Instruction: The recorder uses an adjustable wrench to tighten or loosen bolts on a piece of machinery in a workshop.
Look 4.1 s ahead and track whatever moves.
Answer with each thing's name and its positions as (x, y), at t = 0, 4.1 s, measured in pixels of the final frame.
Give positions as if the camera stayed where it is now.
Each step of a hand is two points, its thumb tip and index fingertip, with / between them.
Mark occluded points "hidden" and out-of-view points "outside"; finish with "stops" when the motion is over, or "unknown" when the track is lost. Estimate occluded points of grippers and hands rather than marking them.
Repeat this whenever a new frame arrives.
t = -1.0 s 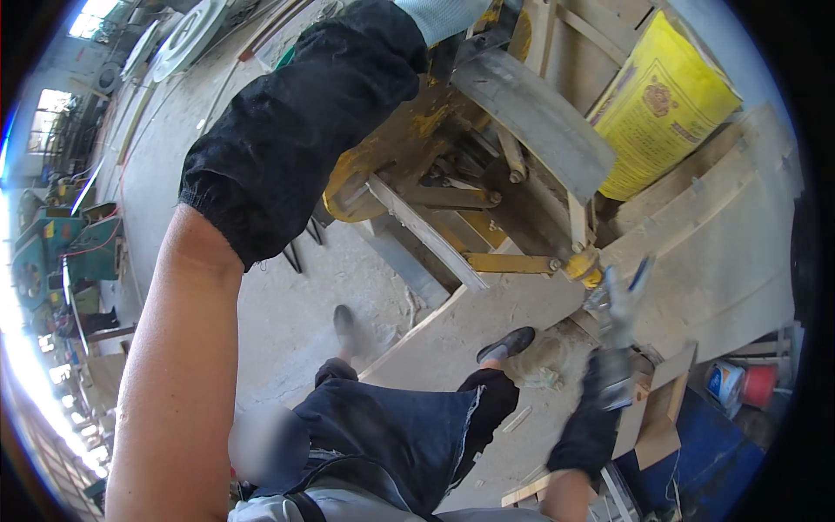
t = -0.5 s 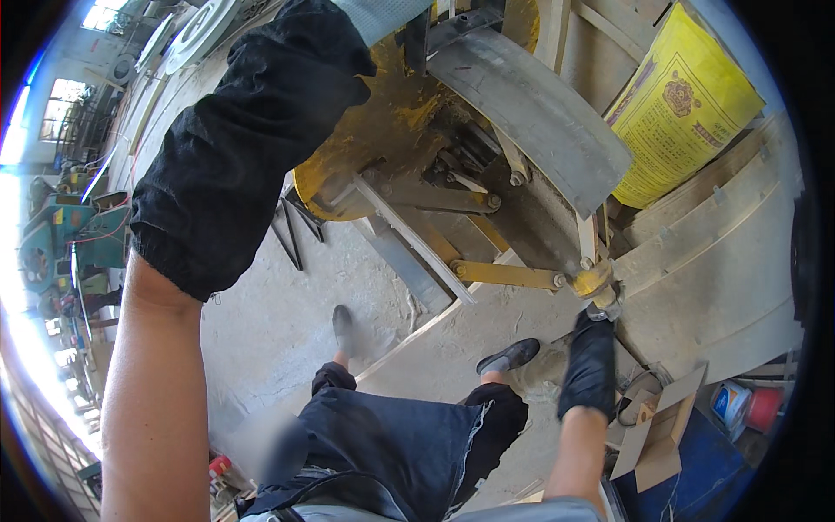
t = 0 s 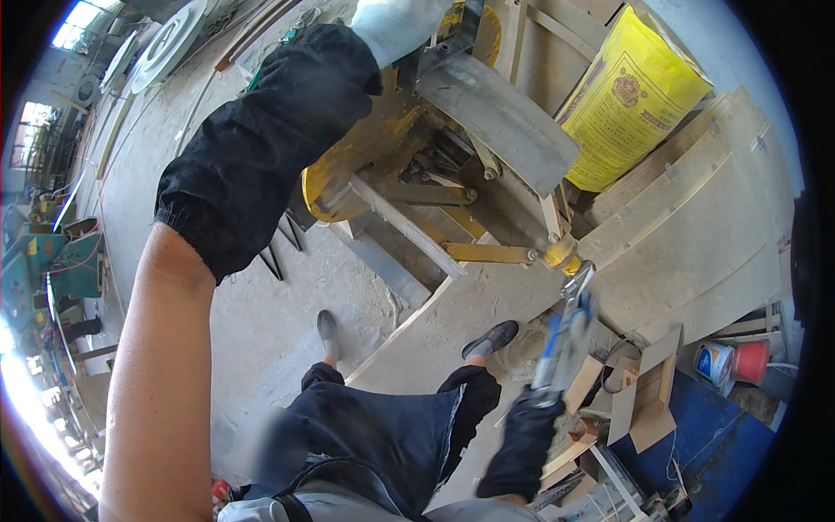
silver adjustable wrench: (566, 311) (543, 330)
right hand: (576, 304)/(576, 290) (520, 338)/(511, 353)

